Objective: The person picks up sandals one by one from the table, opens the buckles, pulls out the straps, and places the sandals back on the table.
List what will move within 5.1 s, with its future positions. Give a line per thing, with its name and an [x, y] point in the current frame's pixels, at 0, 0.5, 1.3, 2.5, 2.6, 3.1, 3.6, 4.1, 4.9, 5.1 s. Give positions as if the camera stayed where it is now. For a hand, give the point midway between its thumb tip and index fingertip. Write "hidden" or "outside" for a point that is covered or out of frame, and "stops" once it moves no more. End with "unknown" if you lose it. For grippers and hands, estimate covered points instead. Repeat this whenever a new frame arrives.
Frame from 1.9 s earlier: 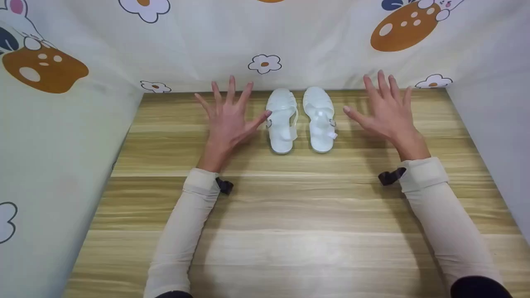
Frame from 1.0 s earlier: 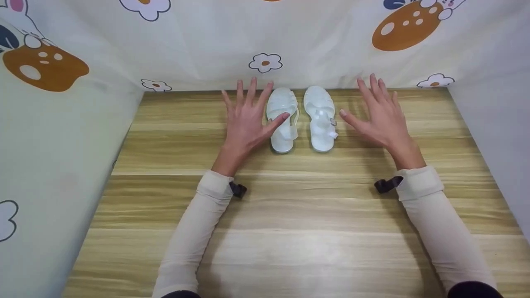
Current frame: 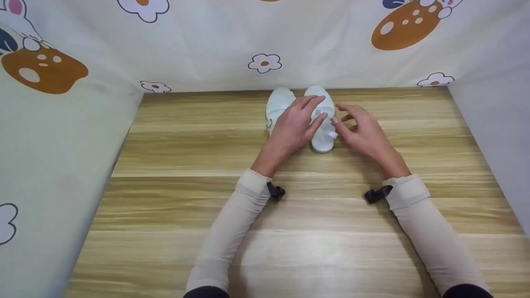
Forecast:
white buckled sandal: [323, 118] [323, 119] [322, 124] [315, 145] [315, 145] [316, 148] stops
left hand: [321, 109] [317, 119] [317, 127] [309, 154] [311, 152] [327, 156] stops
right hand: [331, 116] [327, 125] [329, 135] [323, 159] [323, 159] [328, 161] stops

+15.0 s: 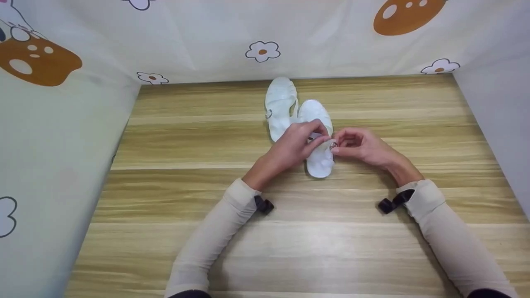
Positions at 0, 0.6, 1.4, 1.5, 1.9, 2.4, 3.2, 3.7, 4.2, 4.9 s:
white buckled sandal: [318, 139] [318, 140] [318, 139] [318, 138] [321, 127] [324, 110] [321, 104] stops
left hand: [325, 141] [320, 129] [316, 145] [316, 144] [319, 137] [321, 123] [320, 115] [317, 102] [279, 100] [266, 118]
right hand: [331, 151] [328, 150] [329, 146] [330, 145] [331, 139] [333, 123] [331, 114] [331, 103] [303, 107] [285, 118]

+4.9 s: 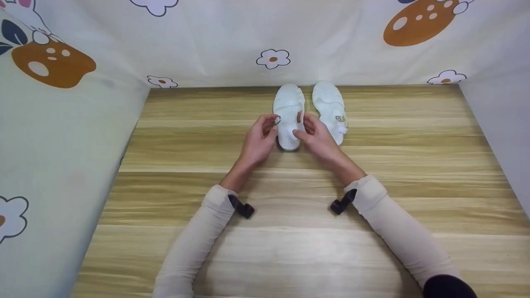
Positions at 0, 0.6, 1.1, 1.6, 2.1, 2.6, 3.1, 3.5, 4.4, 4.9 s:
white buckled sandal: [289, 118] [294, 126] [299, 133] [301, 139] stops
left hand: [275, 124] [280, 134] [286, 142] [288, 149] stops
right hand: [293, 125] [300, 136] [306, 147] [306, 149] [303, 136] [291, 149] stops

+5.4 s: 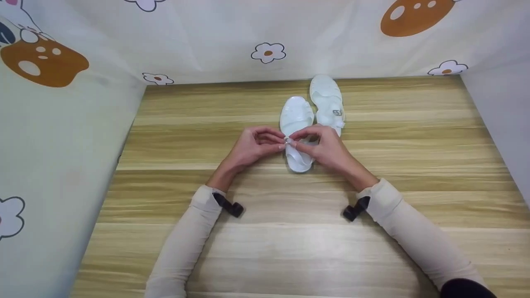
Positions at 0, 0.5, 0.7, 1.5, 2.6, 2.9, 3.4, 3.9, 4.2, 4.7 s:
left hand: [281, 144] [282, 144] [282, 144] [284, 142] [287, 143] stops

